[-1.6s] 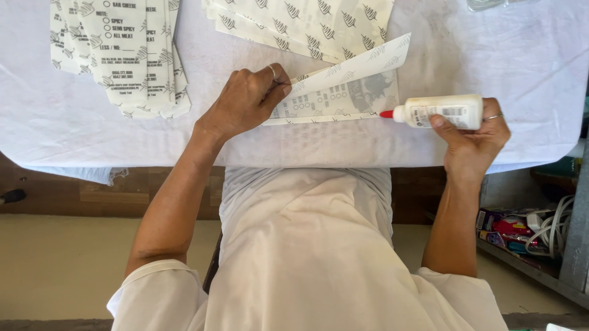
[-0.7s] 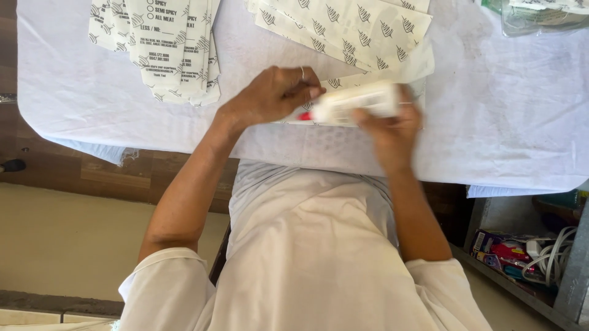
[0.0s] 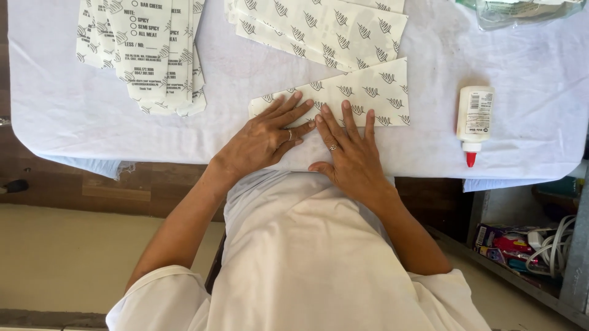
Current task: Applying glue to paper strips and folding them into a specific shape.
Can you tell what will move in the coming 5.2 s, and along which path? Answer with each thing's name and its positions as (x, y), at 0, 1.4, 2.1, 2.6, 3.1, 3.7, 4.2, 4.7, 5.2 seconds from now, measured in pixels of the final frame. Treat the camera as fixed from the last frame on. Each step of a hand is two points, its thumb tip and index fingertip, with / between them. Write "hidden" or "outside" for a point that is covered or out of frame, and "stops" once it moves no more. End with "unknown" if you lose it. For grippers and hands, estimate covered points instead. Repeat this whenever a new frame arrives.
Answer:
white glue bottle with red tip: (475, 118) (475, 118) (486, 124) (408, 120) (477, 122) (341, 117) (427, 97) (477, 112) (477, 112)
tapered leaf-print paper sleeve: (339, 97) (176, 37) (177, 46) stops
tapered leaf-print paper sleeve: (324, 29) (347, 97) (354, 99) (348, 100) (353, 99) (345, 92) (340, 101) (344, 100) (346, 102)
left hand: (302, 140)/(316, 127) (133, 16)/outside (311, 121)/(309, 112) (301, 102)/(300, 100) (302, 98)/(301, 98) (296, 90)/(293, 99) (301, 122)/(304, 108) (303, 126)/(312, 126) (290, 133)/(293, 127)
right hand: (312, 164)/(325, 114) (381, 128)/(379, 121) (475, 132)/(506, 119) (401, 125)/(426, 114) (472, 124)/(502, 122) (341, 122)/(359, 112) (438, 92)/(479, 80) (392, 122)/(394, 95) (358, 155)/(367, 113)

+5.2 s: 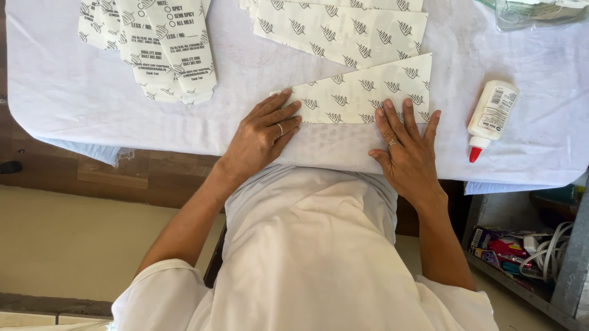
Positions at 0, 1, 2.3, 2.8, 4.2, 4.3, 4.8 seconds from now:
white glue bottle with red tip: (491, 114) (491, 114) (516, 118) (391, 122) (313, 121) (303, 121) (479, 119)
tapered leaf-print paper sleeve: (357, 97) (342, 135) (184, 31) stops
tapered leaf-print paper sleeve: (342, 32) (339, 25) (351, 106) (352, 100) (351, 97) (351, 98) (347, 106)
left hand: (298, 125)/(302, 120) (290, 159)/(309, 152) (324, 128)/(320, 121) (316, 101)/(315, 98) (315, 89)/(311, 98) (316, 92)/(312, 99) (316, 143)/(329, 130)
right hand: (366, 152)/(378, 109) (364, 68)/(374, 28) (492, 124)/(544, 114) (384, 131)/(406, 121) (312, 131)/(328, 119) (308, 131)/(324, 116) (488, 110)/(511, 96)

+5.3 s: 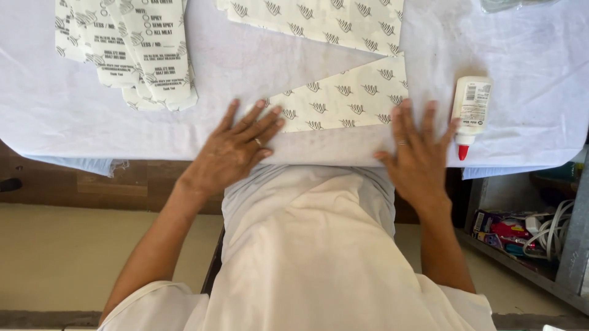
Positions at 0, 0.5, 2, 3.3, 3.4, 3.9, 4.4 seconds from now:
white glue bottle with red tip: (470, 110) (470, 110) (425, 125) (379, 119) (358, 119) (328, 114) (469, 99)
tapered leaf-print paper sleeve: (336, 103) (329, 116) (166, 42) stops
tapered leaf-print paper sleeve: (319, 17) (319, 17) (342, 100) (340, 98) (338, 93) (337, 90) (335, 103)
left hand: (279, 151)/(287, 123) (327, 161)/(340, 129) (309, 111)/(303, 110) (297, 91)/(299, 93) (296, 90)/(298, 93) (295, 98)/(301, 98) (306, 149)/(319, 127)
right hand: (369, 158)/(391, 111) (383, 75)/(391, 58) (417, 132)/(449, 116) (372, 125)/(397, 114) (351, 126)/(375, 114) (326, 120)/(351, 101) (453, 100)/(463, 77)

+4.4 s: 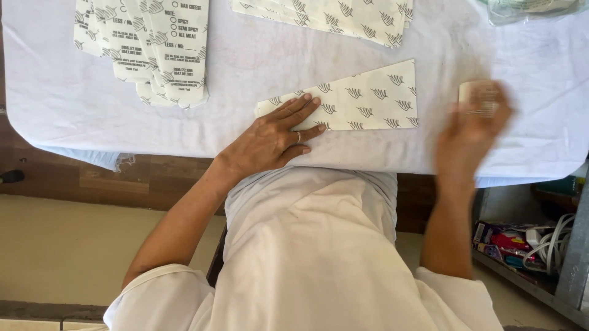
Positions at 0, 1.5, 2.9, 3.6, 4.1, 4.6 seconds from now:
white glue bottle with red tip: (475, 103) (479, 112) (460, 124) (377, 127) (294, 128) (474, 109)
tapered leaf-print paper sleeve: (342, 103) (168, 36) (190, 38) stops
tapered leaf-print paper sleeve: (327, 11) (333, 107) (341, 110) (340, 105) (339, 95) (333, 108)
left hand: (312, 147)/(326, 126) (127, 5)/outside (302, 109)/(301, 109) (296, 99)/(300, 101) (289, 91)/(296, 97) (297, 143)/(310, 136)
right hand: (459, 104)/(469, 82) (392, 128)/(379, 115) (446, 130)/(477, 121) (369, 133)/(392, 125) (290, 138)/(308, 124) (481, 101)/(497, 85)

